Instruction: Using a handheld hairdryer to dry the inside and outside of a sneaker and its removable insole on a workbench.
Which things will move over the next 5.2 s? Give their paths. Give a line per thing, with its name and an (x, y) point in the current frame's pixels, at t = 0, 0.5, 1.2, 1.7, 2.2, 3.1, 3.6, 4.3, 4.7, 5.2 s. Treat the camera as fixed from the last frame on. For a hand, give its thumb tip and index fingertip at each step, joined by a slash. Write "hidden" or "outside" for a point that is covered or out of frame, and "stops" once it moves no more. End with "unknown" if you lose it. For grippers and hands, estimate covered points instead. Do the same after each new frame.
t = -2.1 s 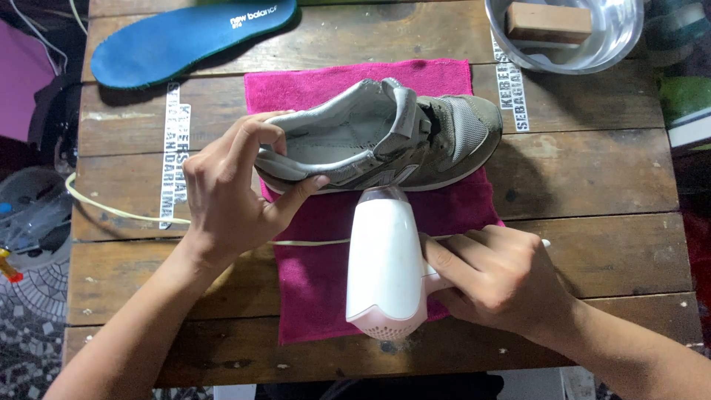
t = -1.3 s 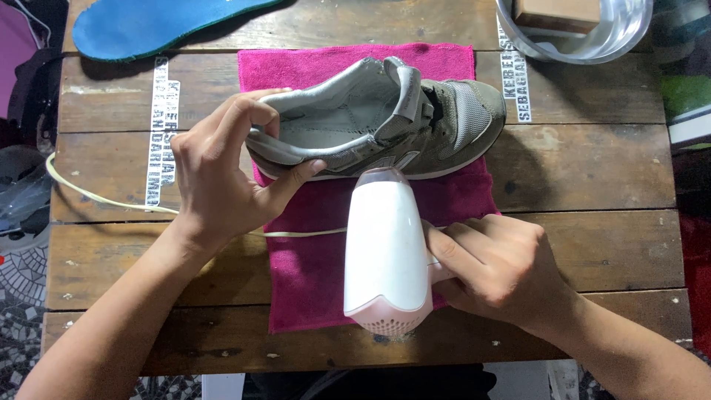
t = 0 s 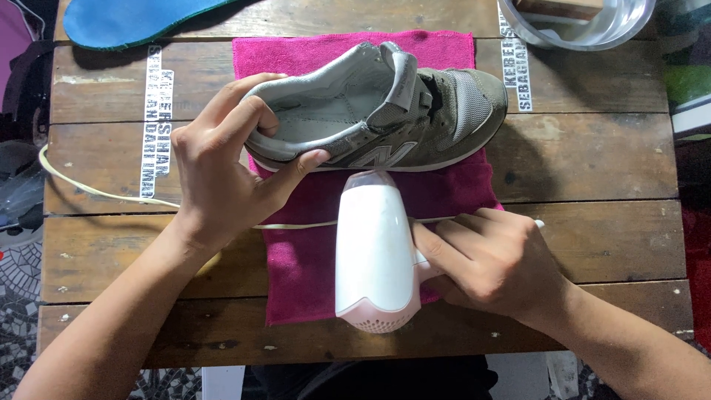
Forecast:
left hand: (325, 149)/(265, 135) (326, 150)/(266, 135) (326, 152)/(266, 135) (324, 151)/(267, 136) (324, 151)/(265, 133) (326, 152)/(264, 132) (325, 154)/(263, 123) (299, 166)/(271, 81) (317, 158)/(280, 79) (316, 150)/(283, 91)
right hand: (423, 257)/(412, 225) (419, 261)/(416, 228) (417, 259)/(412, 230) (423, 258)/(416, 226) (429, 255)/(425, 221) (424, 258)/(424, 222) (431, 255)/(427, 223) (421, 262)/(414, 238) (428, 258)/(425, 228) (424, 269)/(425, 227)

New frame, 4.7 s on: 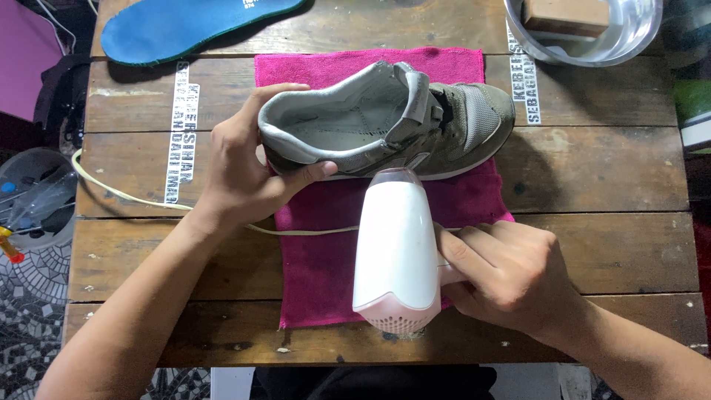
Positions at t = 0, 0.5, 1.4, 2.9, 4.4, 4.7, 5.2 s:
white and pink hairdryer: (397, 250) (396, 253) (404, 240) (393, 241) (366, 261) (355, 262) (346, 265)
left hand: (334, 167)/(302, 93) (333, 159)/(305, 104) (341, 168)/(310, 106) (344, 166)/(302, 100) (305, 172)/(300, 100) (301, 171)/(303, 105) (298, 177)/(302, 98)
right hand: (439, 265)/(436, 236) (435, 275)/(436, 234) (455, 256)/(437, 219) (436, 257)/(430, 225) (417, 259)/(403, 241) (393, 261)/(394, 242) (387, 253)/(385, 246)

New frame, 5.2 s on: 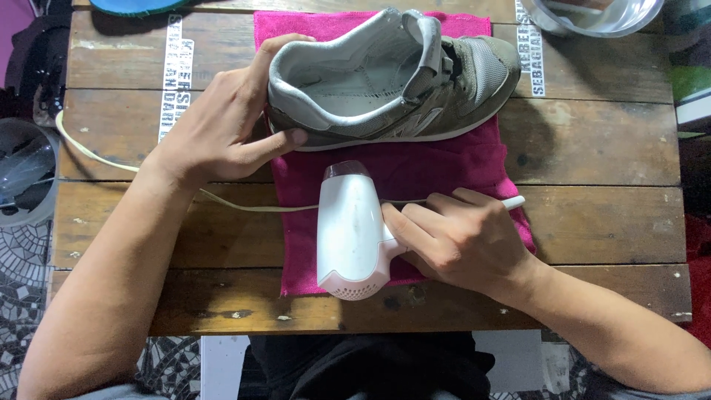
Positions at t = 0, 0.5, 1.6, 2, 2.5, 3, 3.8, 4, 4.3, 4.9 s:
gray New Balance sneaker: (393, 83) (393, 84) (396, 82) (396, 81) (367, 81) stops
white and pink hairdryer: (352, 230) (345, 224) (394, 206) (414, 188) (412, 202) (403, 211) (402, 212) (403, 211) (408, 206) (411, 202)
left hand: (305, 136)/(311, 50) (297, 125)/(307, 62) (348, 142)/(326, 45) (356, 141)/(330, 55) (327, 135)/(304, 50) (328, 134)/(308, 40) stops
right hand: (394, 217)/(392, 211) (387, 205)/(381, 199) (448, 212)/(440, 193) (485, 206)/(469, 190) (476, 203)/(456, 189) (468, 205)/(459, 210) (447, 212)/(448, 200) (447, 209)/(449, 198) (449, 215)/(447, 189) (455, 209)/(448, 183)

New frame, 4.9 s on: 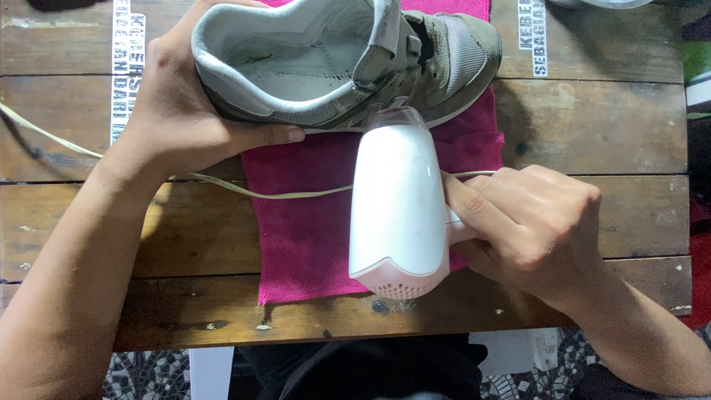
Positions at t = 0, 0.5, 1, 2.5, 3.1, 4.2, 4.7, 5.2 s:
white and pink hairdryer: (399, 203) (386, 215) (376, 221) (378, 217) (385, 213) (386, 213) (382, 221) (395, 216)
left hand: (306, 132)/(273, 12) (305, 131)/(272, 12) (306, 133)/(268, 15) (313, 135)/(271, 17) (311, 136)/(275, 18) (312, 137)/(276, 16) (319, 140)/(275, 22) (321, 140)/(277, 22)
right hand: (448, 212)/(440, 182) (441, 211)/(444, 210) (432, 214)/(426, 211) (425, 216)/(425, 207) (443, 211)/(439, 202) (443, 211)/(438, 202) (437, 214)/(430, 202) (444, 227)/(439, 194)

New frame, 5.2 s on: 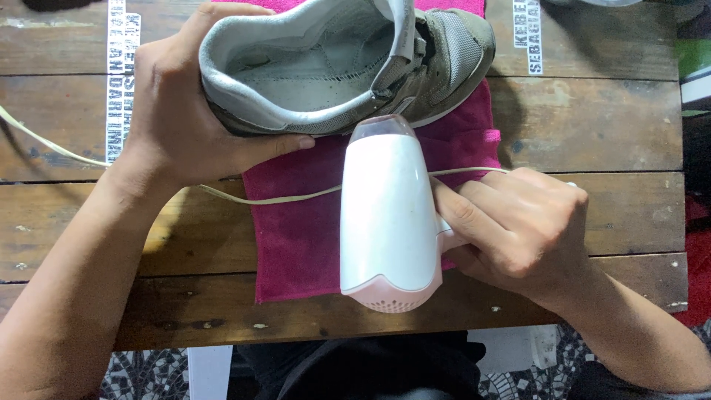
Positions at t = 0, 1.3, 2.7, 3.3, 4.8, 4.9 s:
white and pink hairdryer: (390, 213) (391, 209) (382, 222) (391, 216) (387, 227) (386, 230)
right hand: (439, 224)/(434, 191) (441, 221)/(436, 189) (431, 232)/(426, 200) (439, 235)/(431, 192) (442, 230)/(422, 195) (441, 233)/(421, 201)

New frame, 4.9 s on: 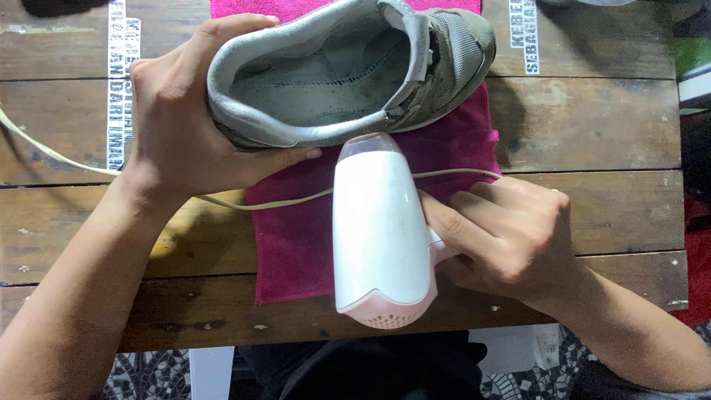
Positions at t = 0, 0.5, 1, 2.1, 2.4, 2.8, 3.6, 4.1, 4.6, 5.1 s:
gray New Balance sneaker: (349, 73) (345, 69) (345, 66) (341, 62) (344, 65) (349, 71) (358, 77) (363, 77) (362, 77) (356, 74)
white and pink hairdryer: (383, 230) (387, 223) (389, 218) (377, 222) (370, 222) (362, 224) (359, 229) (359, 236) (360, 234) (367, 216)
left hand: (322, 145)/(271, 33) (321, 140)/(268, 30) (319, 138)/(264, 25) (303, 109)/(261, 18) (292, 99)/(270, 30) (305, 108)/(276, 35) (322, 128)/(284, 43) (321, 138)/(296, 48) (315, 135)/(295, 49) (289, 110)/(283, 41)
right hand: (437, 232)/(417, 201) (444, 224)/(424, 197) (437, 230)/(427, 197) (419, 221)/(415, 205) (414, 220)/(407, 202) (397, 225)/(402, 203) (399, 226)/(394, 200) (406, 224)/(392, 205) (395, 238)/(392, 205) (412, 213)/(411, 201)

